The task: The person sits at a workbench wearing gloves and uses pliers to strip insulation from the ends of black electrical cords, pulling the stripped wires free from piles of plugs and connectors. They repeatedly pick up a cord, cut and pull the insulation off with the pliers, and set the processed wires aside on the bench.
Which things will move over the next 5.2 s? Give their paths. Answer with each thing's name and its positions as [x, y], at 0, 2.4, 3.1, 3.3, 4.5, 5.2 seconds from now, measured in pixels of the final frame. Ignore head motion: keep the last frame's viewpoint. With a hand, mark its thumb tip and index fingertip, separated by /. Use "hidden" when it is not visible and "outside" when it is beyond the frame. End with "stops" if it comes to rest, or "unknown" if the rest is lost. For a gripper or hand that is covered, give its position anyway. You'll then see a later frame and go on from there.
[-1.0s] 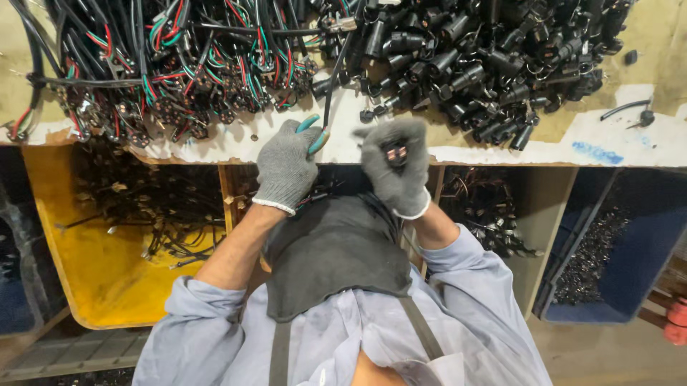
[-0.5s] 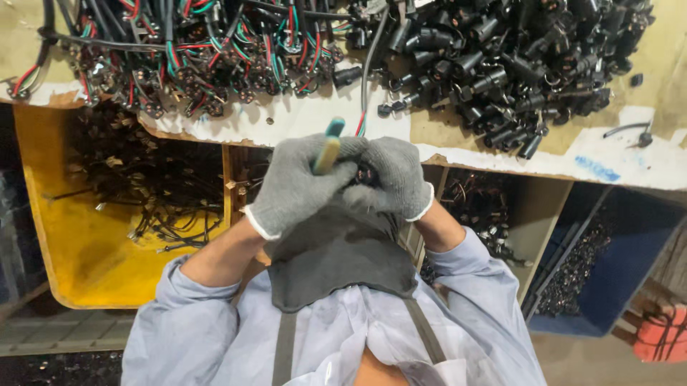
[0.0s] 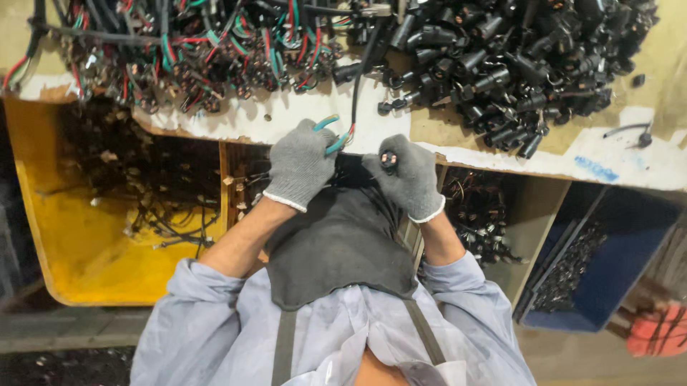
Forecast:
teal-handled pliers: [331, 135] hidden [249, 69] [321, 88] outside [298, 104]
black cylindrical key switch: [389, 161] [387, 85] hidden hidden hidden [470, 112]
right hand: [364, 159]/[384, 152] [371, 93]/[386, 76] [424, 123]/[422, 128] [354, 48]/[398, 37] outside [421, 102]/[430, 112]

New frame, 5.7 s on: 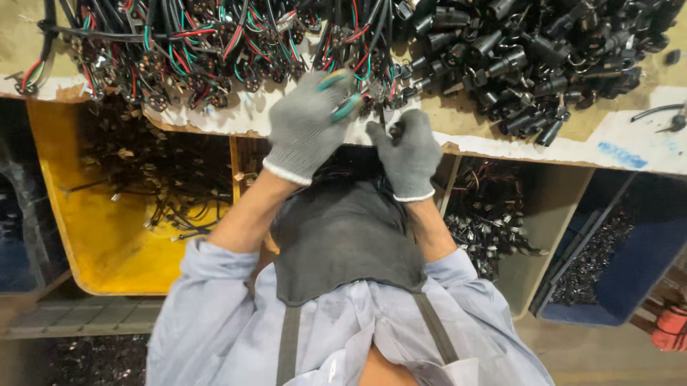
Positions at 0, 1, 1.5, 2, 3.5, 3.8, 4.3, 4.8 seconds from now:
teal-handled pliers: [338, 96] [300, 107] [303, 120] [302, 115] [356, 212] [329, 75] [329, 141] [331, 104]
black cylindrical key switch: [397, 131] outside hidden hidden hidden hidden hidden hidden
black cord with colored wires: [383, 107] [350, 98] [350, 98] [350, 98] [313, 122] hidden hidden hidden
left hand: [355, 106]/[347, 88] [302, 120]/[314, 110] [297, 135]/[316, 116] [292, 134]/[319, 114] [365, 211]/[360, 206] [344, 83]/[323, 70] [325, 142]/[325, 134] [344, 106]/[337, 97]
right hand: [375, 128]/[400, 127] outside outside outside [338, 197]/[337, 176] [339, 188]/[344, 174] [433, 68]/[450, 40] outside

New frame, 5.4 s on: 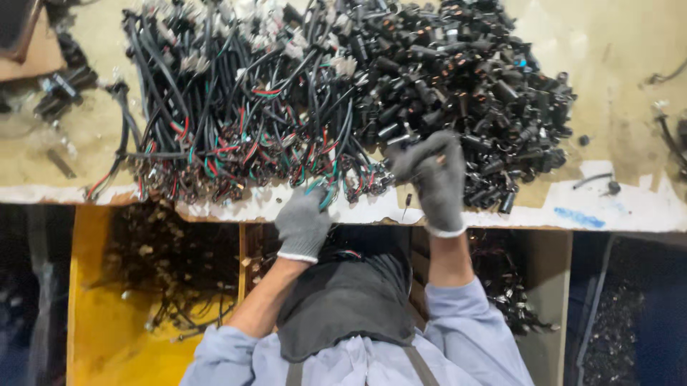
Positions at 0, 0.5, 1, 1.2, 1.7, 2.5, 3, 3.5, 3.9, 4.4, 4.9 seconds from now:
teal-handled pliers: [320, 193] [320, 187] [231, 200] [282, 216] [279, 196] [307, 123] [342, 194] [362, 204] [315, 232] [321, 220] [297, 245]
black cylindrical key switch: [429, 163] [406, 203] [641, 177] hidden hidden hidden hidden hidden hidden hidden hidden
black cylindrical key switch: hidden hidden hidden hidden hidden hidden hidden hidden hidden [446, 137] [354, 166]
left hand: [328, 196]/[324, 189] [326, 201]/[329, 185] [270, 214]/[269, 199] [311, 232]/[311, 206] [298, 205]/[307, 196] [320, 133]/[307, 143] [350, 199]/[336, 197] [361, 214]/[357, 206] [313, 234]/[313, 223] [330, 221]/[322, 214] [306, 234]/[300, 223]
right hand: [412, 162]/[418, 151] [389, 195]/[395, 188] [583, 166]/[591, 152] [369, 240]/[383, 222] [326, 237]/[336, 226] [374, 234]/[365, 230] [340, 271]/[333, 262] [407, 190]/[406, 172] [403, 167]/[400, 147] [469, 137]/[465, 120] [328, 174]/[349, 161]

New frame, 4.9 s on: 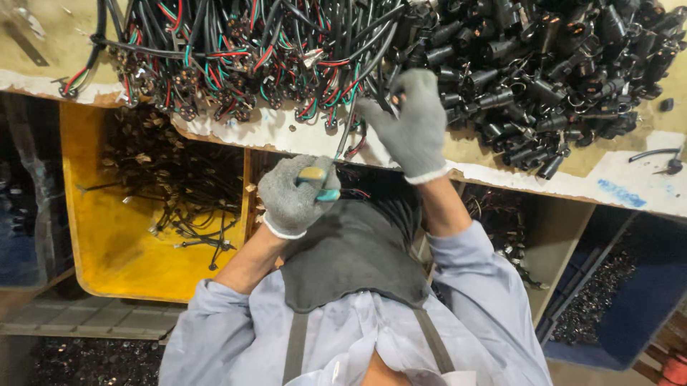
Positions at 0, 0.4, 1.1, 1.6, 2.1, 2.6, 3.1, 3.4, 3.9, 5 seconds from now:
teal-handled pliers: [320, 183] [337, 136] [353, 116] [331, 163] [324, 172] [343, 174] [337, 174] [342, 171] [250, 181] [363, 131]
black cylindrical key switch: [398, 99] [411, 11] [408, 164] [372, 195] [372, 192] [390, 201] [388, 196] [385, 203] [367, 212] hidden
black cord with colored wires: hidden hidden [370, 54] [372, 122] [365, 121] [375, 124] [370, 128] [374, 130] [370, 146] hidden
left hand: [330, 172]/[326, 160] [336, 145]/[337, 134] [354, 132]/[353, 110] [361, 186]/[364, 156] [353, 189]/[355, 168] [374, 197]/[373, 166] [366, 200]/[369, 165] [378, 193]/[380, 163] [300, 202]/[321, 209] [362, 155]/[359, 141]
right hand: [364, 104]/[393, 91] [370, 11]/outside [384, 163]/[399, 152] [352, 220]/[358, 178] [344, 206]/[363, 185] [360, 194]/[382, 184] [365, 219]/[386, 181] [364, 226]/[371, 186] [351, 227]/[362, 200] [440, 125]/[443, 120]

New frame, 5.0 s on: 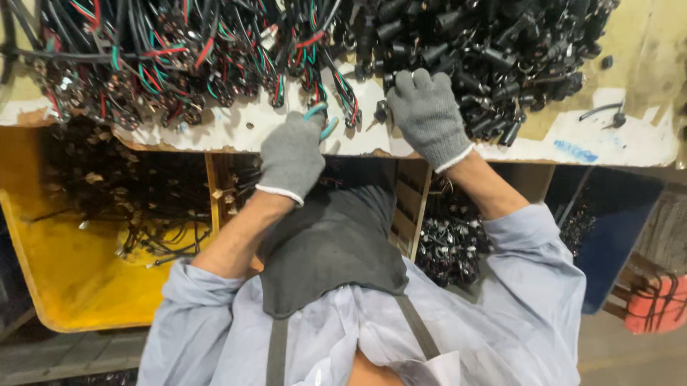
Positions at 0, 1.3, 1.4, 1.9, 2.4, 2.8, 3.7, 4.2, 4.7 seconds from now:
teal-handled pliers: [321, 119] [334, 353] [372, 291] [301, 131] [322, 121] [303, 145] [244, 144] [205, 136] [292, 134]
black cord with colored wires: [317, 70] [302, 169] [281, 148] hidden hidden hidden hidden hidden hidden
black cylindrical key switch: hidden hidden hidden hidden [426, 100] [352, 178] [326, 208] hidden hidden
black cord with colored wires: hidden hidden hidden hidden [314, 69] [336, 109] [326, 161] hidden hidden
left hand: [324, 144]/[319, 130] [346, 319]/[360, 308] [365, 280]/[378, 264] [321, 139]/[315, 138] [326, 143]/[320, 120] [329, 170]/[333, 145] [291, 165]/[288, 168] [260, 127]/[250, 127] [300, 143]/[295, 128]
right hand: [396, 103]/[399, 98] [321, 236]/[318, 223] [321, 233]/[317, 219] [384, 127]/[386, 108] [388, 84]/[406, 82] [331, 193]/[341, 151] [334, 223]/[325, 212] [357, 216]/[354, 204] [352, 189]/[353, 179]

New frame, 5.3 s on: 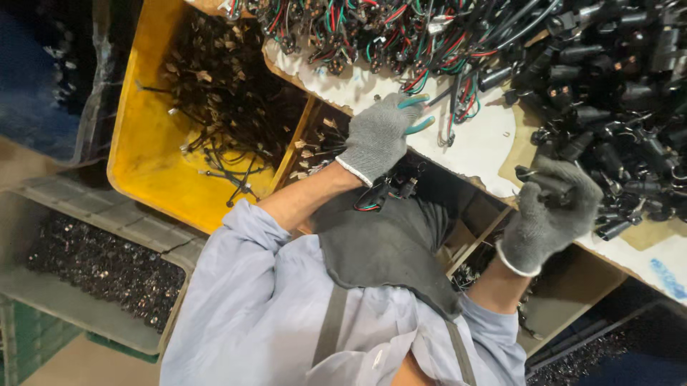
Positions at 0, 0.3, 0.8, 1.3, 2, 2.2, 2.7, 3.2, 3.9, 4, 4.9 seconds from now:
teal-handled pliers: [415, 114] [375, 107] [331, 133] [326, 276] [446, 133] [429, 121] [435, 135] [419, 140] [378, 253] [382, 316] [414, 108]
black cylindrical key switch: [553, 188] [473, 196] [439, 208] [428, 214] hidden hidden hidden hidden hidden hidden hidden
black cord with colored wires: [451, 88] [455, 116] [479, 144] [422, 137] hidden hidden hidden hidden hidden hidden hidden
black cylindrical key switch: hidden hidden hidden hidden hidden [536, 158] [571, 170] [444, 195] hidden hidden hidden
black cord with colored wires: hidden hidden hidden hidden [446, 95] [447, 90] [446, 91] [469, 134] [401, 144] [370, 161] hidden
left hand: [411, 118]/[425, 100] [401, 154]/[414, 134] [401, 209]/[414, 178] [382, 304]/[402, 292] [456, 159]/[444, 145] [429, 152]/[421, 139] [424, 142]/[436, 132] [433, 176]/[450, 147] [403, 273]/[417, 268] [409, 291]/[424, 289] [421, 124]/[418, 114]
right hand: [522, 183]/[554, 176] [444, 198]/[458, 182] [399, 214]/[418, 197] [383, 221]/[405, 206] [455, 186]/[475, 178] [515, 159]/[544, 159] [565, 178]/[577, 149] [424, 202]/[450, 177] [392, 226]/[399, 202] [389, 225]/[396, 204] [540, 91]/[555, 65]

